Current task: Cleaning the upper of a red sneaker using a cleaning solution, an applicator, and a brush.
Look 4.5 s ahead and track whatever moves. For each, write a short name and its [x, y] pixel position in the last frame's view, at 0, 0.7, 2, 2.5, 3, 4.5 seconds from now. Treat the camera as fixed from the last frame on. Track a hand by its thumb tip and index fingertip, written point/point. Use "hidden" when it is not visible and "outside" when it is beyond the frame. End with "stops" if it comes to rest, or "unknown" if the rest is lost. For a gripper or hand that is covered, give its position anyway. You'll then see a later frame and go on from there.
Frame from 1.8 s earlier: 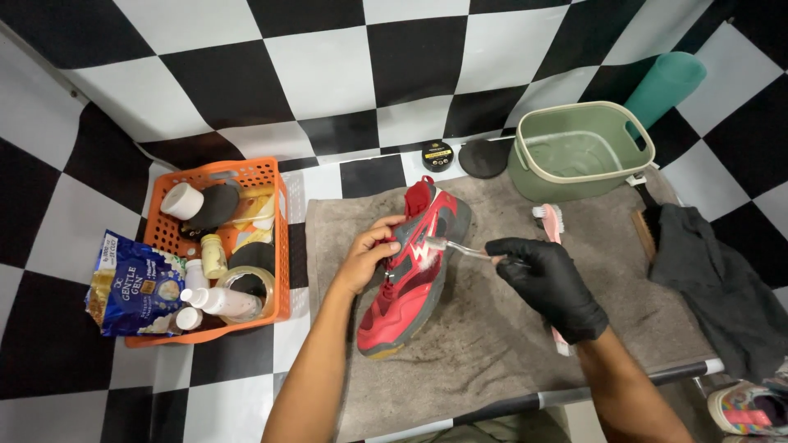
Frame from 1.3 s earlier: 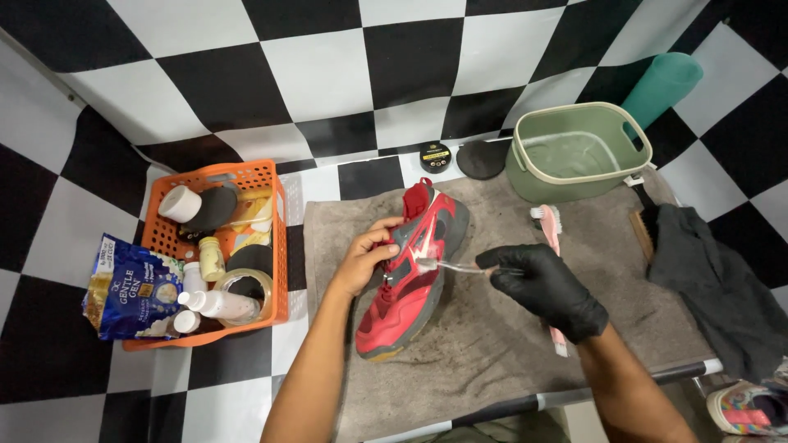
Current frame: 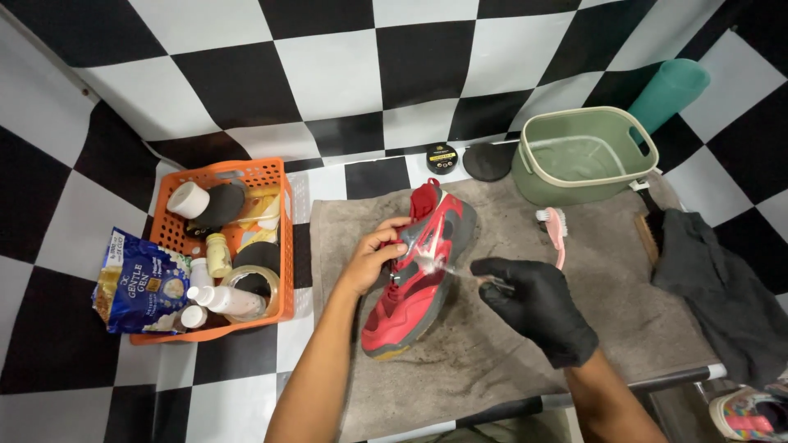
clear toothbrush: [461, 273] [469, 257] [474, 263] [483, 244] [486, 235] [474, 252]
right hand: [483, 287]/[477, 267] [485, 272]/[475, 253] [501, 272]/[489, 255] [504, 257]/[496, 239] [504, 250]/[496, 231] [491, 262]/[481, 249]

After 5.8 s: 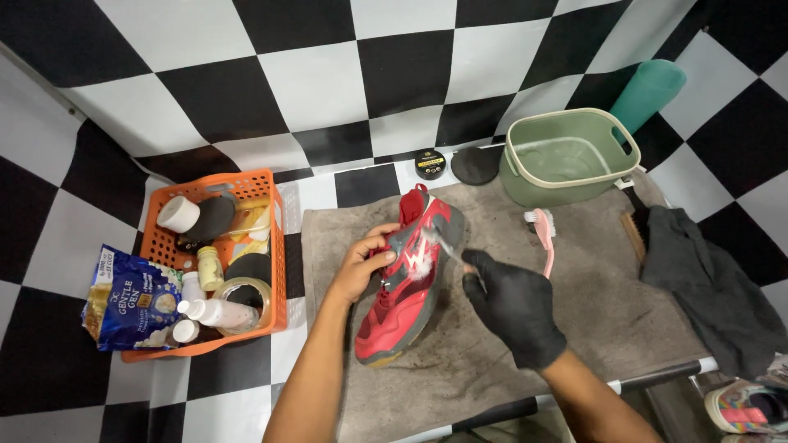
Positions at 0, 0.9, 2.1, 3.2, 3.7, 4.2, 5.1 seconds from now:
clear toothbrush: [453, 253] [452, 273] [455, 254] [459, 252] [458, 247] [465, 246] [456, 281]
right hand: [467, 275]/[470, 257] [472, 288]/[466, 269] [469, 273]/[472, 258] [469, 268]/[471, 252] [475, 262]/[472, 244] [477, 259]/[476, 244] [475, 293]/[467, 269]

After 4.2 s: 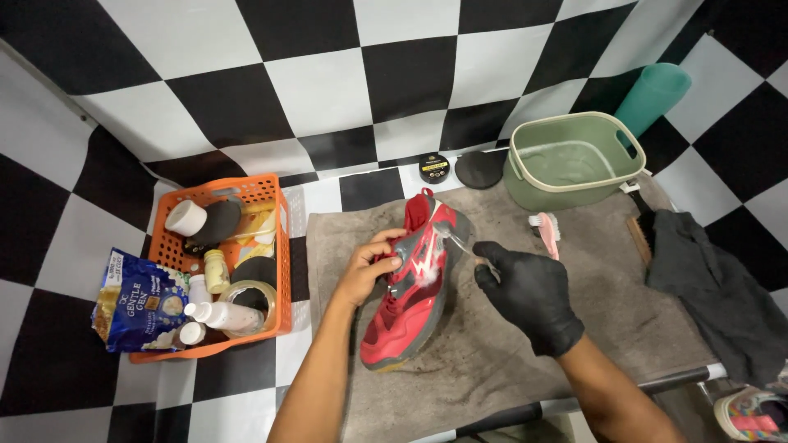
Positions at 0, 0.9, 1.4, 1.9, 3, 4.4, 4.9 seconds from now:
red and gray sneaker: [415, 282] [414, 282] [413, 283] [414, 283] [413, 284] [415, 283] [390, 234]
clear toothbrush: [468, 251] [460, 285] [573, 154] [578, 144] [475, 260] [475, 276] [514, 160]
left hand: [401, 264]/[390, 268] [401, 264]/[389, 268] [400, 262]/[387, 266] [397, 260]/[389, 267] [395, 270]/[393, 262] [404, 264]/[393, 264] [373, 210]/[358, 216]
right hand: [480, 264]/[479, 249] [478, 298]/[470, 274] [583, 173]/[576, 158] [583, 150]/[586, 165] [496, 264]/[490, 246] [503, 268]/[492, 269] [537, 156]/[543, 144]

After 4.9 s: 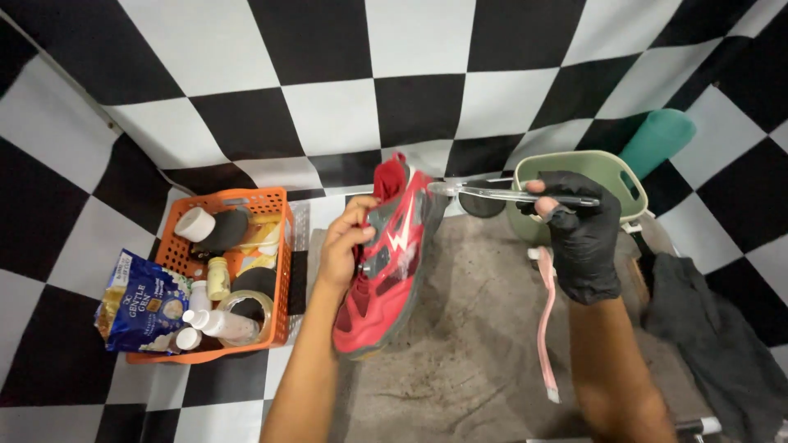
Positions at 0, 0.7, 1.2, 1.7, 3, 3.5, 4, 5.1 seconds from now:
red and gray sneaker: [387, 256] [398, 218] [396, 217] [395, 217] [392, 219] [397, 220] stops
clear toothbrush: [511, 196] [472, 220] [471, 208] [462, 222] [482, 191] [488, 182] stops
left hand: [372, 232]/[358, 236] [376, 203]/[361, 206] [375, 201]/[362, 206] [367, 199]/[358, 205] [355, 197]/[357, 208] [358, 202]/[359, 210] [369, 205]/[370, 213] [356, 199]/[360, 214]
right hand: [533, 194]/[540, 183] [506, 194]/[503, 185] [499, 200]/[499, 188] [505, 206]/[502, 194] [504, 189]/[497, 179] [516, 183]/[512, 175] [515, 180]/[511, 173] [517, 180]/[518, 176]

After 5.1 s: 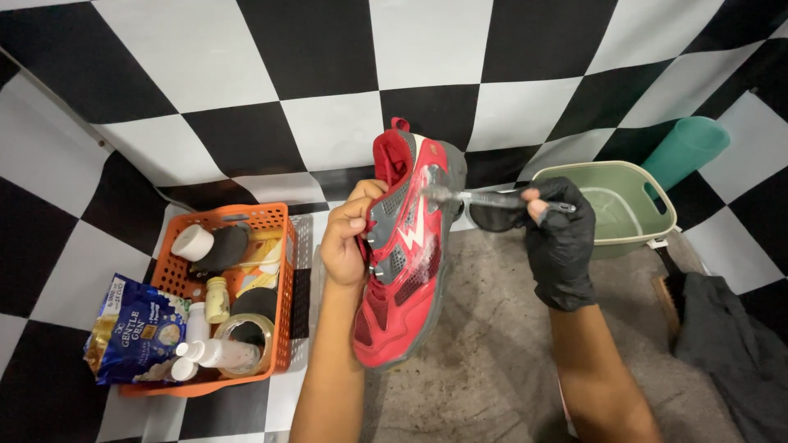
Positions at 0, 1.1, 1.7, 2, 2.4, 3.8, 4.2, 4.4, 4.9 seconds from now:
red and gray sneaker: [408, 246] [400, 247] [400, 247] [399, 245] [400, 244] [399, 219] [403, 207] stops
clear toothbrush: [497, 201] [507, 210] [492, 222] [492, 221] [495, 229] [596, 164] [585, 148] [537, 186] [472, 222]
left hand: [361, 224]/[364, 238] [335, 222]/[358, 235] [337, 224]/[358, 234] [335, 224]/[358, 234] [341, 221]/[362, 233] [345, 196]/[363, 212] [358, 191]/[362, 206] [359, 192]/[362, 205] [374, 191]/[363, 204]
right hand: [535, 199]/[536, 194] [539, 206]/[539, 201] [537, 210]/[534, 203] [531, 218]/[530, 212] [531, 221]/[529, 219] [618, 148]/[604, 151] [635, 147]/[613, 147] [590, 180]/[571, 175] [499, 201]/[491, 198]

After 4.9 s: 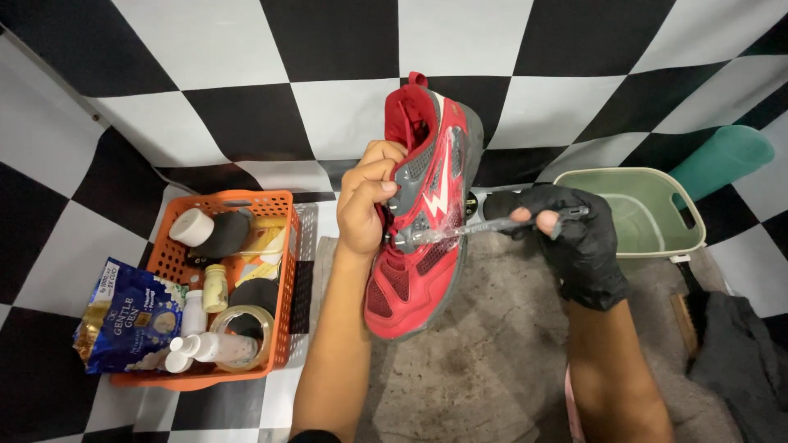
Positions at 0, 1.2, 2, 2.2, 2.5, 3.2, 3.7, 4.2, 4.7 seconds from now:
clear toothbrush: [492, 226] [497, 250] [503, 214] [503, 215] [501, 231] [513, 194] [522, 222] [519, 209] [540, 193]
left hand: [391, 188]/[378, 200] [415, 191]/[397, 206] [403, 187]/[387, 203] [397, 186]/[383, 201] [394, 188]/[380, 203] [396, 191]/[383, 206] stops
right hand: [525, 206]/[516, 202] [555, 212]/[543, 202] [561, 203]/[549, 194] [563, 197]/[551, 189] [563, 194]/[550, 185] [565, 193]/[552, 184] [572, 193]/[559, 185] [577, 193]/[563, 183] [589, 194]/[577, 179]

